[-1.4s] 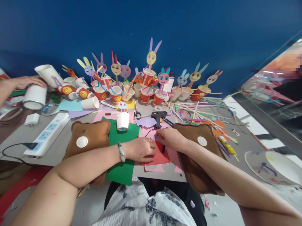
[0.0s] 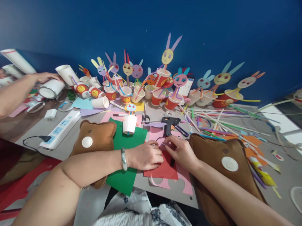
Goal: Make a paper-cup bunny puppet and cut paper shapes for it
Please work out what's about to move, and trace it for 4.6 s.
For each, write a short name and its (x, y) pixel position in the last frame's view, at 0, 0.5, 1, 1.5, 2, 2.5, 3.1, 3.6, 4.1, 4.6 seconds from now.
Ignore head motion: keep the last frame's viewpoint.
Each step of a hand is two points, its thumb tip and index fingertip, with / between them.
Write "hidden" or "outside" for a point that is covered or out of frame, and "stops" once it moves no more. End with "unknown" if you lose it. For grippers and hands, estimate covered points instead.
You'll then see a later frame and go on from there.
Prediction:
lavender paper sheet: (156, 125) (156, 125) (156, 125) (156, 125) (156, 125) (156, 125) (156, 125) (157, 131) (162, 138) (162, 136)
small lavender paper eye cutout: (161, 143) (164, 145) (167, 142) (168, 145) (165, 151) (163, 148) (162, 146) (163, 145) (162, 150) (173, 135)
left hand: (162, 164)/(157, 164) (161, 162)/(155, 162) (162, 163)/(155, 163) (164, 164)/(159, 163) (166, 150)/(159, 154) (162, 146)/(158, 150) (154, 137)/(155, 133) (153, 134)/(157, 130) (156, 139)/(157, 130) (157, 137)/(156, 132)
right hand: (165, 144)/(164, 145) (166, 141)/(165, 143) (169, 142)/(171, 146) (171, 146)/(171, 152) (170, 153)/(167, 157) (167, 150)/(164, 153) (165, 150)/(162, 150) (165, 148)/(163, 148) (162, 156)/(161, 152) (174, 134)/(176, 131)

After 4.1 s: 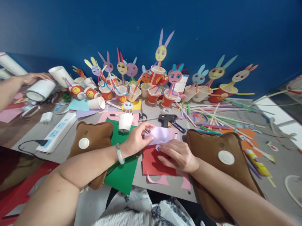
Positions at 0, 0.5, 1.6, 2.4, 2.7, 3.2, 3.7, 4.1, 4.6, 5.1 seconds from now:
lavender paper sheet: (159, 135) (159, 133) (161, 147) (161, 151) stops
small lavender paper eye cutout: (159, 148) (169, 131) (160, 138) (159, 140) (159, 140) (159, 139) (158, 140) (158, 142) stops
left hand: (153, 137)/(153, 127) (154, 135)/(152, 130) (160, 139)/(155, 141) (163, 144)/(158, 148) (163, 143)/(157, 147) (161, 140)/(158, 145) (160, 142)/(157, 147) (159, 143)/(156, 146) (160, 141)/(155, 144) (159, 142)/(154, 145)
right hand: (160, 153)/(158, 150) (170, 131)/(172, 128) (161, 137)/(163, 140) (160, 137)/(162, 141) (160, 138)/(162, 142) (165, 132)/(164, 140) (160, 139)/(163, 142) (160, 140)/(163, 142) (162, 137)/(164, 144) (160, 141)/(162, 144)

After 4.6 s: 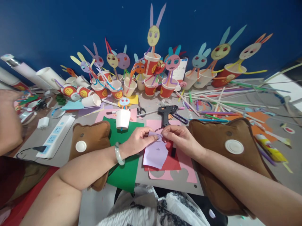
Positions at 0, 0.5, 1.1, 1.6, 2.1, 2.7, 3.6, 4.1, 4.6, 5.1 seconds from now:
lavender paper sheet: (156, 151) (156, 152) (156, 146) (154, 144) (153, 146) (152, 147) (153, 146) (152, 141) (152, 146) (155, 145)
black-handled scissors: (141, 110) (141, 110) (141, 110) (141, 110) (141, 110) (141, 110) (139, 106) (149, 100) (158, 114) (157, 117)
left hand: (160, 137)/(155, 140) (159, 138)/(154, 141) (163, 136)/(156, 139) (161, 135)/(154, 138) (161, 136)/(153, 139) (159, 138)/(152, 140) (159, 139)/(157, 139) (157, 133)/(154, 135) (158, 132)/(156, 134) (160, 133)/(160, 133)
right hand: (162, 132)/(165, 138) (159, 137)/(163, 139) (161, 135)/(164, 137) (207, 107)/(207, 114) (189, 127)/(189, 128) (176, 119)/(177, 116) (140, 108)/(144, 104) (163, 95)/(165, 97) (166, 114)/(168, 112) (166, 124)/(163, 127)

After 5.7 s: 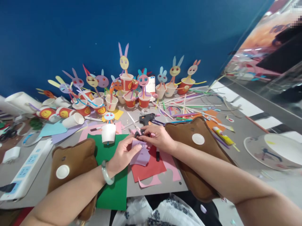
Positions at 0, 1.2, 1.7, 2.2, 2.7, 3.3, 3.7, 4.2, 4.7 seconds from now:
lavender paper sheet: (140, 154) (126, 142) (127, 144) (128, 144) (128, 145) (127, 145) (125, 145) (124, 146) (128, 150)
small lavender paper eye cutout: (143, 145) (124, 129) (126, 130) (127, 130) (127, 131) (127, 131) (125, 131) (125, 132) (131, 136)
black-handled scissors: (138, 131) (135, 137) (134, 140) (134, 140) (134, 141) (133, 140) (132, 140) (133, 139) (141, 127)
left hand: (141, 144)/(142, 146) (124, 128)/(126, 131) (125, 130)/(128, 132) (125, 130)/(129, 131) (126, 131)/(129, 132) (126, 131)/(128, 133) (125, 131)/(127, 133) (125, 132)/(125, 135) (132, 135)/(128, 141)
right hand: (139, 137)/(145, 140) (140, 146)/(146, 142) (139, 150)/(145, 145) (139, 150)/(145, 145) (138, 151)/(145, 145) (138, 150)/(146, 145) (137, 151)/(146, 145) (140, 151)/(148, 145) (143, 135)/(143, 138)

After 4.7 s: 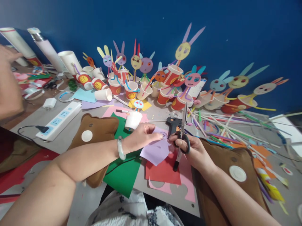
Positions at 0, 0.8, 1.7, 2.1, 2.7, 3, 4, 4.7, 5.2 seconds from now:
lavender paper sheet: (156, 149) (159, 155) (162, 134) (161, 133) (158, 129) (160, 129) (149, 116) (151, 121) (151, 121)
small lavender paper eye cutout: (164, 136) hidden (172, 143) (172, 143) (167, 141) (168, 140) (160, 124) (161, 128) (161, 128)
black-handled scissors: (183, 132) (176, 137) (188, 135) (186, 137) (179, 136) (180, 137) (171, 140) (167, 144) (166, 143)
left hand: (167, 135)/(158, 139) (177, 150)/(163, 153) (181, 150)/(175, 146) (177, 142)/(171, 147) (171, 140)/(166, 140) (169, 137)/(166, 142) (162, 122)/(159, 128) (163, 126)/(159, 135) (163, 128)/(159, 137)
right hand: (175, 140)/(171, 142) (167, 150)/(175, 151) (174, 140)/(178, 146) (171, 141)/(179, 148) (169, 140)/(174, 149) (170, 139)/(176, 148) (162, 149)/(166, 148) (163, 155)/(162, 154) (164, 155)/(164, 156)

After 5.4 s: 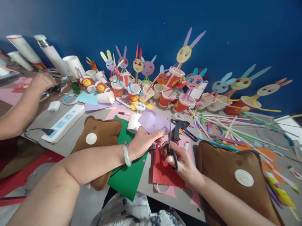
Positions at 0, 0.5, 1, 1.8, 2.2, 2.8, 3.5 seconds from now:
black-handled scissors: (170, 146) (171, 146) (171, 146) (172, 145) (173, 146) (176, 146) (179, 148)
right hand: (167, 157)/(168, 159) (167, 156)/(171, 159) (168, 156)/(171, 159) (172, 158)/(174, 160) (174, 160)/(177, 161) (180, 162)/(183, 161) (184, 163)/(187, 162)

